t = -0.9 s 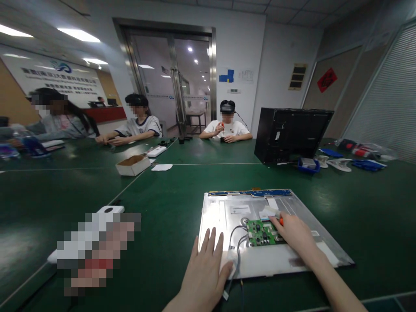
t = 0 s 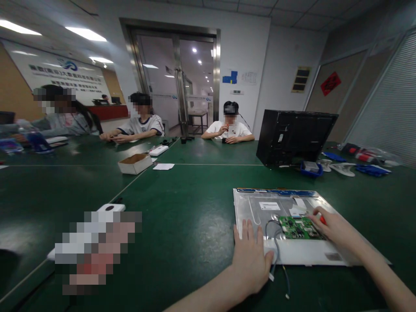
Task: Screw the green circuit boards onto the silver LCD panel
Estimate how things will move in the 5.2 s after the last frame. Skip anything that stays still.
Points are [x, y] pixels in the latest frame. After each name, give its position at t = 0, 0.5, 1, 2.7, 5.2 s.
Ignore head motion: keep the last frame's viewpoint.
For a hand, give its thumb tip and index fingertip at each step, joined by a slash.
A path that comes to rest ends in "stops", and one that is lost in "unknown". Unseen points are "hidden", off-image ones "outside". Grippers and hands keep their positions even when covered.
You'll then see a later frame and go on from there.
silver LCD panel: [292, 223] [296, 221] [308, 218] [321, 211] hidden
orange and black screwdriver: [322, 219] [339, 236] [327, 212] [345, 224] hidden
right hand: [310, 216]/[312, 219] [325, 235]/[324, 239] [313, 208]/[311, 208] [329, 222]/[328, 227] unknown

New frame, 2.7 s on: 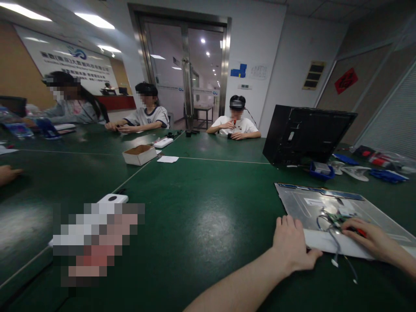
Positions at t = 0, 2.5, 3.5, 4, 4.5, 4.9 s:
silver LCD panel: [335, 217] hidden [270, 242] [240, 249] [234, 249] [222, 248]
left hand: [324, 255]/[297, 225] [301, 294]/[295, 278] [242, 216]/[244, 212] [214, 226]/[218, 213] [208, 224]/[213, 212] [197, 222]/[202, 215]

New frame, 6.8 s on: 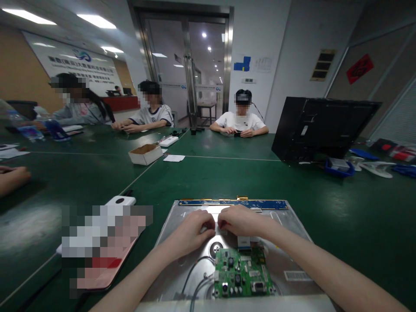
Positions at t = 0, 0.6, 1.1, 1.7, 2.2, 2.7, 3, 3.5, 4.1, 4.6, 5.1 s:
green circuit board: [242, 272] [242, 272] [242, 272] [233, 273] [236, 236] [236, 249] [233, 266] [232, 275] [243, 272] stops
orange and black screwdriver: hidden hidden hidden hidden hidden hidden hidden hidden [259, 238] [263, 213] [248, 223]
right hand: [225, 229]/[220, 230] [205, 276]/[202, 281] [219, 230]/[217, 227] [238, 292]/[220, 257] [245, 227]/[244, 231] [245, 257]/[248, 254] [239, 294]/[239, 282] [237, 305]/[232, 263] [242, 263]/[231, 240] [260, 193]/[256, 195] [245, 198]/[247, 213]

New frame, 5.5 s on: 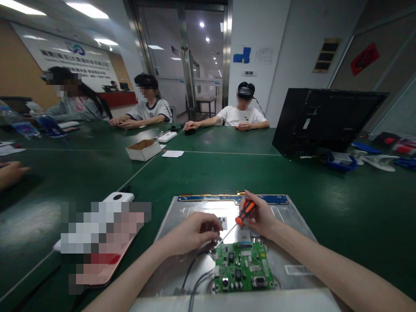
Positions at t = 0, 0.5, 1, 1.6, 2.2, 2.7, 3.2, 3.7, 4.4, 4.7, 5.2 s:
orange and black screwdriver: [242, 217] [241, 218] [241, 218] [237, 212] [235, 200] [237, 217] [224, 210] [218, 212] [219, 215] [224, 219] [223, 211]
left hand: [219, 237]/[221, 238] [216, 249]/[220, 250] [214, 245]/[220, 248] [219, 249]/[223, 252] [219, 250]/[225, 251] [217, 249]/[221, 246] [216, 249]/[220, 247] [216, 248]/[218, 245] [216, 247]/[217, 246] [216, 247]/[215, 250] [216, 249]/[219, 250]
right hand: [243, 190]/[242, 209] [243, 191]/[241, 210] [242, 191]/[241, 208] [243, 191]/[240, 206] [235, 200]/[235, 195] [231, 226]/[231, 204] [219, 220]/[214, 198] [215, 224]/[207, 203] [216, 226]/[207, 208] [220, 231]/[212, 212] [227, 219]/[213, 202]

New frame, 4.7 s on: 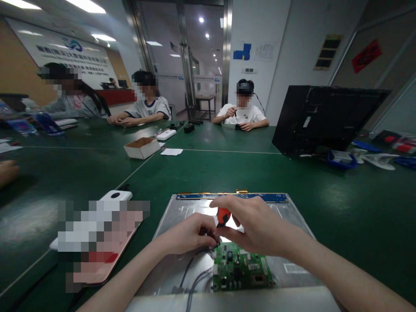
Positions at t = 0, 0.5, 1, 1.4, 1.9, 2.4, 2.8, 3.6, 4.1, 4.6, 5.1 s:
orange and black screwdriver: [222, 218] [221, 210] [222, 216] [222, 215] [222, 217] [222, 215] [223, 216] [225, 220] [226, 220] [227, 222] [228, 225]
right hand: [219, 230]/[210, 211] [225, 218]/[211, 201] [219, 227]/[215, 215] [216, 226]/[213, 214] [223, 225]/[211, 211] [217, 225]/[217, 215] [217, 225]/[221, 214] [218, 229]/[216, 217] [222, 227]/[220, 220] [228, 231]/[222, 224] [230, 235]/[225, 229]

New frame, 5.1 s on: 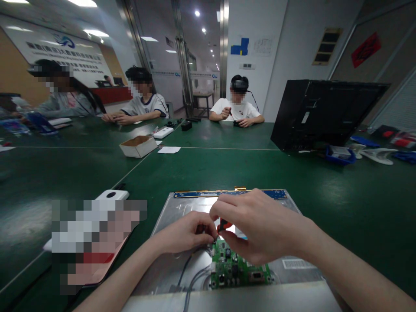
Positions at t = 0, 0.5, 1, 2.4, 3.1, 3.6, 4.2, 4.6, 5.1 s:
right hand: [226, 234]/[220, 228] [218, 228]/[220, 222] [222, 226]/[220, 222] [223, 228]/[214, 219] [220, 228]/[218, 218] [227, 229]/[221, 222] [228, 233]/[220, 225] [224, 227]/[221, 218] [222, 225]/[222, 217]

